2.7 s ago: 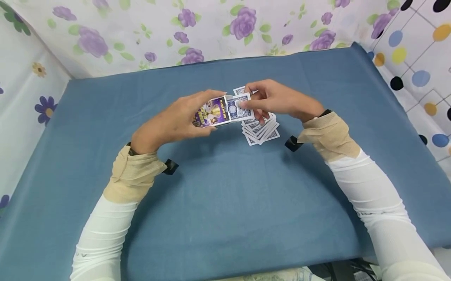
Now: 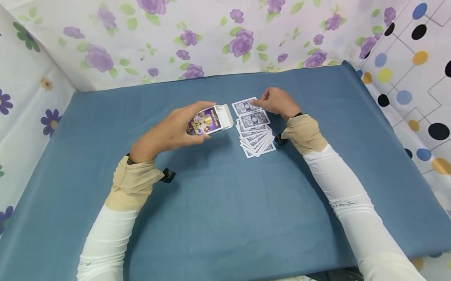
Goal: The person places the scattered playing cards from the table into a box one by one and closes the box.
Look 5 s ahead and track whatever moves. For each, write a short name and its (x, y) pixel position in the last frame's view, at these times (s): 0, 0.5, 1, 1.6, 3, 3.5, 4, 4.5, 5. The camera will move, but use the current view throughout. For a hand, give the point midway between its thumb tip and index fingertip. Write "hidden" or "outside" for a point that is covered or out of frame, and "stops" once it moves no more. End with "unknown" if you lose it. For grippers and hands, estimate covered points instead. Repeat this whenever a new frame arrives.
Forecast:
blue-backed playing card: (247, 106) (247, 106) (249, 108) (252, 104) (245, 97) (240, 104) (238, 113) stops
right hand: (255, 107) (251, 110) (251, 110) (248, 96) (249, 87) (242, 94) (237, 101) stops

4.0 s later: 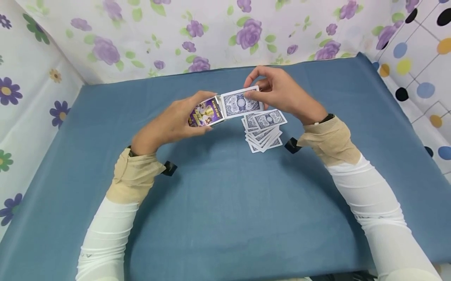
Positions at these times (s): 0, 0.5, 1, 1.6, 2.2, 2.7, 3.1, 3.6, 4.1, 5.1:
purple playing card box: (206, 112) (207, 114) (209, 114) (210, 117) (210, 117) (210, 117) (211, 117) (214, 119) (217, 122) (213, 118)
blue-backed playing card: (242, 102) (242, 103) (242, 104) (239, 107) (237, 110) (235, 110) (234, 111) (232, 114) hidden hidden
left hand: (212, 113) (212, 114) (214, 115) (215, 117) (216, 118) (216, 118) (216, 118) (219, 119) (221, 122) (217, 119)
right hand: (243, 93) (243, 94) (241, 95) (238, 100) (236, 100) (236, 103) (232, 106) (227, 112) (225, 117) (235, 111)

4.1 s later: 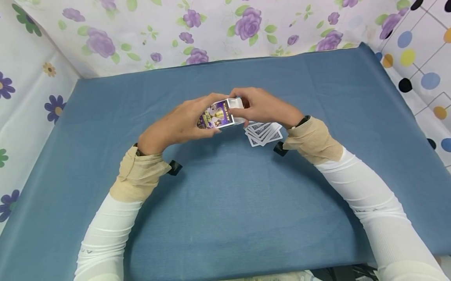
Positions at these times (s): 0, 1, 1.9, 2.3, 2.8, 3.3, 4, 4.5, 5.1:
blue-backed playing card: (270, 113) (270, 113) (270, 113) (271, 112) (266, 117) (264, 95) (250, 101) (247, 107) (244, 110)
right hand: (224, 110) (234, 103) (272, 100) (272, 110) (273, 107) (272, 86) (260, 91) (254, 96) (247, 100)

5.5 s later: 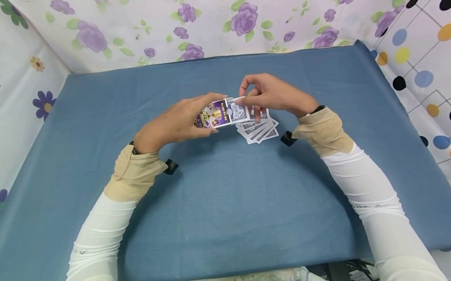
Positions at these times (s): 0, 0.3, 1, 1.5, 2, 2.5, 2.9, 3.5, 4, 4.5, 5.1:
blue-backed playing card: (254, 113) (254, 113) (254, 113) (254, 113) (254, 113) (254, 113) (254, 113) (254, 113) (253, 112) (255, 112) (257, 104)
right hand: (236, 102) (233, 103) (229, 112) (229, 115) (227, 114) (227, 116) (227, 109) (246, 94) (256, 109) (258, 111) (261, 100)

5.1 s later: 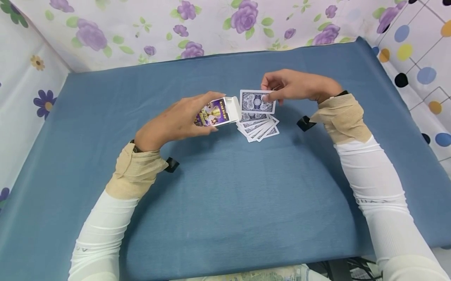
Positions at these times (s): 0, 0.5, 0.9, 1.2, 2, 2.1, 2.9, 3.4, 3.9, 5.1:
blue-backed playing card: (258, 101) (258, 87) (251, 95) (244, 105) (242, 107) (242, 107) (241, 109) (239, 110) (237, 113) hidden
right hand: (262, 98) (261, 84) (255, 91) (246, 101) (242, 102) (241, 102) (234, 104) (231, 108) (227, 114) (224, 114)

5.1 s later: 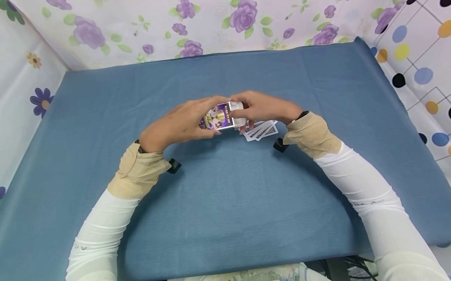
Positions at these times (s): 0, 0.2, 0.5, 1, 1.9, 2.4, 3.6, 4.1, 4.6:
purple playing card box: (217, 116) (217, 116) (214, 115) (211, 111) stops
blue-backed playing card: hidden hidden hidden (251, 113) (251, 112) (253, 105) (248, 91) (243, 104) (243, 106)
left hand: (222, 118) (221, 118) (218, 114) (215, 112) (214, 111) (214, 111) (213, 111) (215, 111) (216, 112)
right hand: (223, 113) (223, 113) (223, 110) (231, 102) (259, 111) (262, 101) (261, 84) (253, 95) (251, 97)

